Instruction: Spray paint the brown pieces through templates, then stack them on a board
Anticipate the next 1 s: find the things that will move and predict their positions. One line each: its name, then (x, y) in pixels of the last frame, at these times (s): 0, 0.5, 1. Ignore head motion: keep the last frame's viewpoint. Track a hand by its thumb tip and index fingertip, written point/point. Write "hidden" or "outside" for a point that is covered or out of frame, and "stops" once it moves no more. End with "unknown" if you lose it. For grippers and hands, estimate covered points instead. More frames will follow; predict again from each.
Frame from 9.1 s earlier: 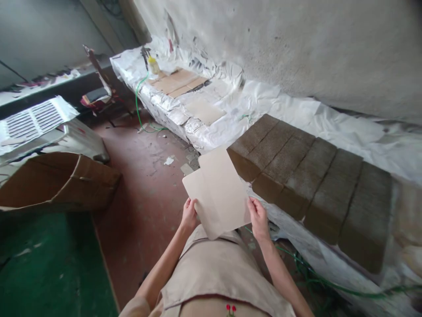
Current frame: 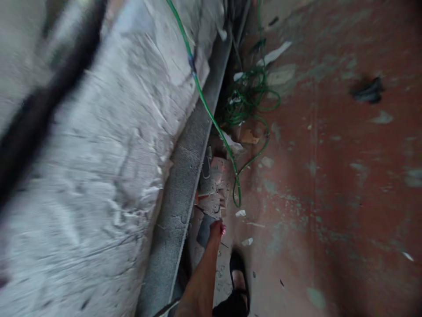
left hand: (222, 215)/(225, 218) outside (152, 272)/(174, 246)

